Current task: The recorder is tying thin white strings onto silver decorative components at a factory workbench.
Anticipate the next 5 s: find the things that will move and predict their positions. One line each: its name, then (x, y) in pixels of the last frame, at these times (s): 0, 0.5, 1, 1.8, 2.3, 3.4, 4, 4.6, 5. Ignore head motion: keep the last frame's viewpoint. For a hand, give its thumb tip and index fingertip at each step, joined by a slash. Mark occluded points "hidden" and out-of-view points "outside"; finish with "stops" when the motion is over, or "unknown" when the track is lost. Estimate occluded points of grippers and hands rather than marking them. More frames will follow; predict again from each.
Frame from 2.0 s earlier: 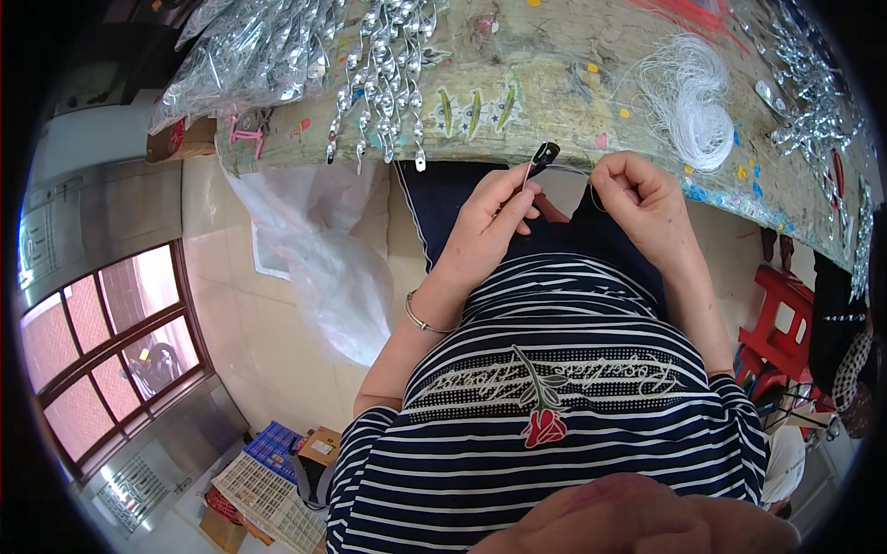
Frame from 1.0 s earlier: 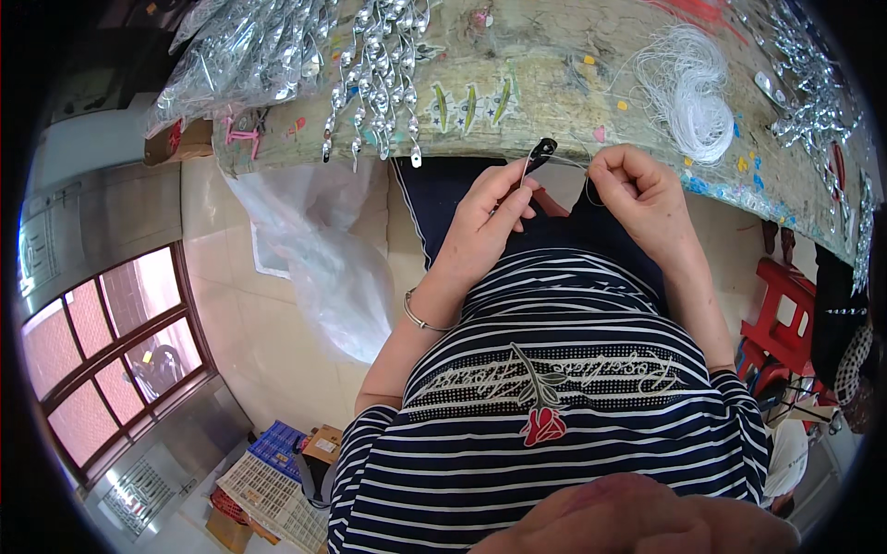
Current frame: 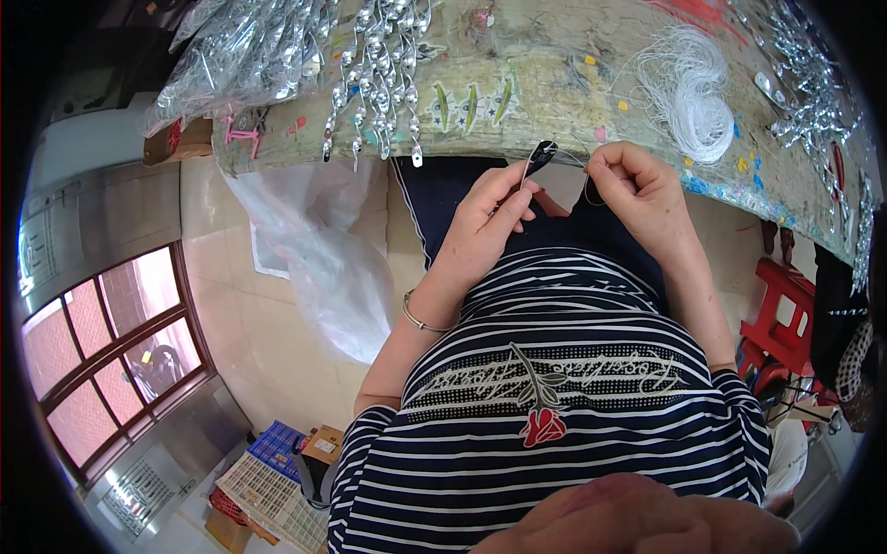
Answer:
twisted silver decorative strip: (535, 163) (535, 164) (536, 165) (542, 171) (548, 187) (430, 261) stops
thin white string: (577, 162) (575, 163) (575, 165) (572, 168) (563, 162) (560, 200) (546, 203) (574, 188) (572, 189)
right hand: (594, 168)/(593, 172) (593, 169)/(591, 174) (588, 176)/(586, 177) (581, 177)/(579, 177) (576, 179)/(575, 177) (566, 188)/(559, 190) (567, 209)/(562, 202) (609, 189)/(606, 184) (599, 183)/(600, 179)

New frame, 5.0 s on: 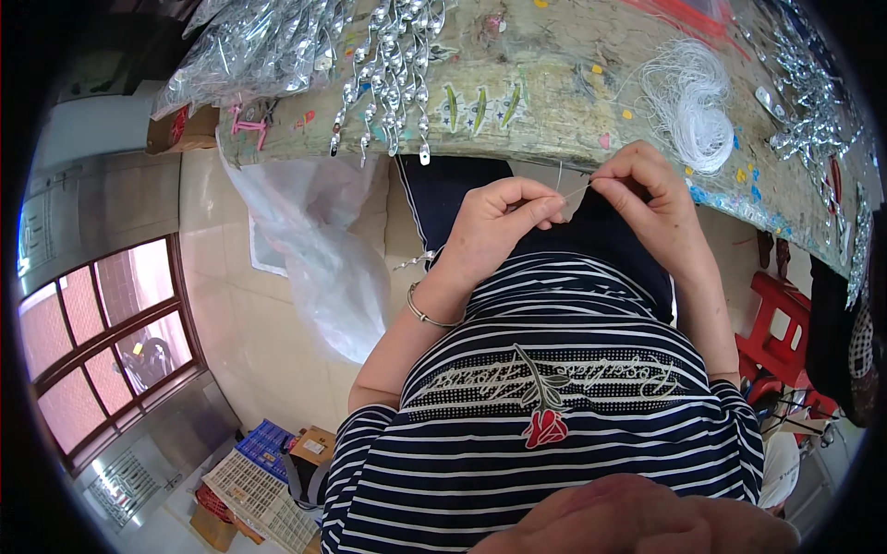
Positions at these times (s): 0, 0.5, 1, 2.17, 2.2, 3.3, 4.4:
thin white string: (577, 193) (597, 189) (583, 190) (576, 199) (576, 198) (577, 208) (570, 190)
left hand: (553, 206)/(561, 204) (552, 220)/(559, 217) (572, 203)/(578, 200) (557, 205)/(566, 200) (558, 205)/(566, 201) (569, 226)/(575, 225) (557, 201)/(562, 196)
right hand: (603, 187)/(604, 183) (631, 166)/(631, 166) (600, 184)/(598, 182) (589, 207)/(581, 176) (589, 205)/(581, 175) (584, 190)/(575, 191) (589, 189)/(571, 180)

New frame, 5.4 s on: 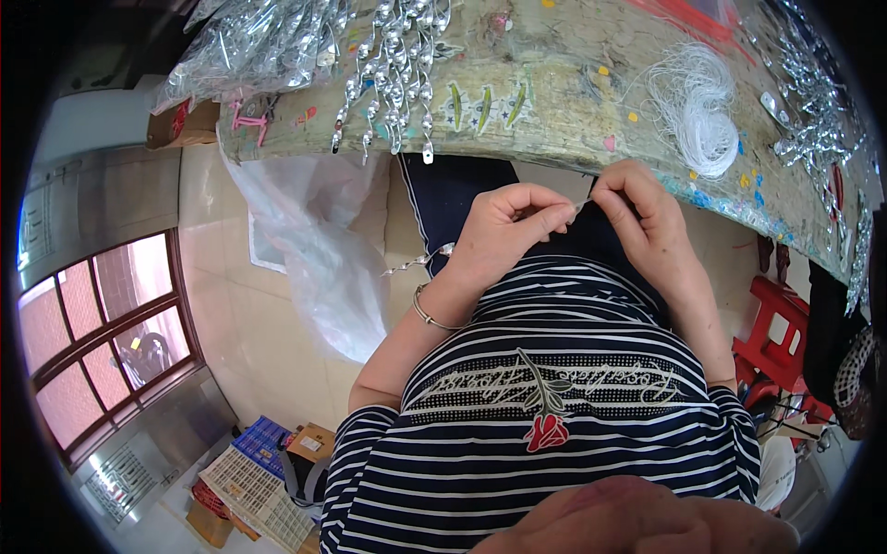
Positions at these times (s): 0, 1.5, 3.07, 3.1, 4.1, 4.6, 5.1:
thin white string: (582, 204) (578, 198) (564, 196) stops
right hand: (604, 197)/(607, 195) (604, 204)/(598, 209) (584, 205)/(578, 196) (583, 206)/(577, 196) (578, 200)/(576, 195) (574, 203)/(572, 198) (581, 198)/(574, 197)

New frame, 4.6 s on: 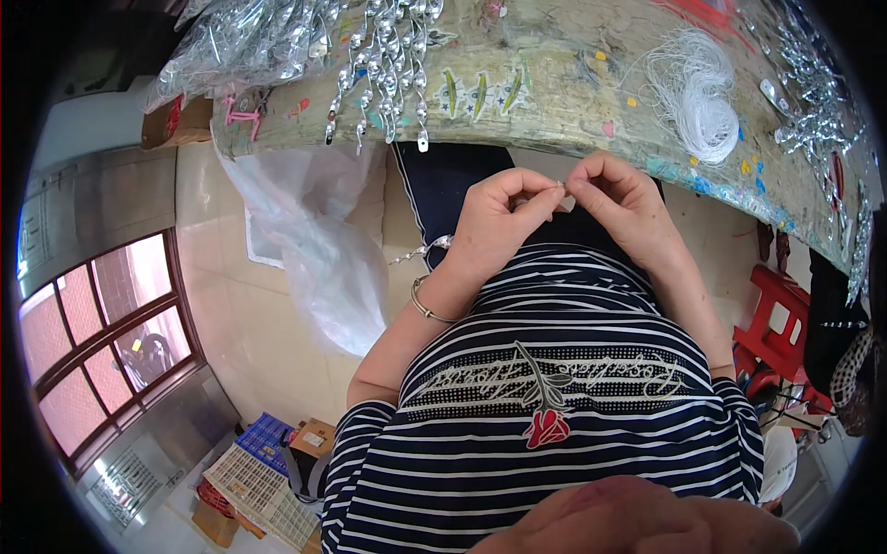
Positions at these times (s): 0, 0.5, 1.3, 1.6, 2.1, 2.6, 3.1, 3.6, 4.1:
right hand: (573, 190)/(571, 186) (580, 185)/(573, 184) (578, 187)/(573, 184) (578, 189)/(570, 185) (569, 209)/(563, 177) (573, 199)/(566, 180) (581, 197)/(581, 188) (604, 177)/(598, 178) (586, 186)/(583, 187)

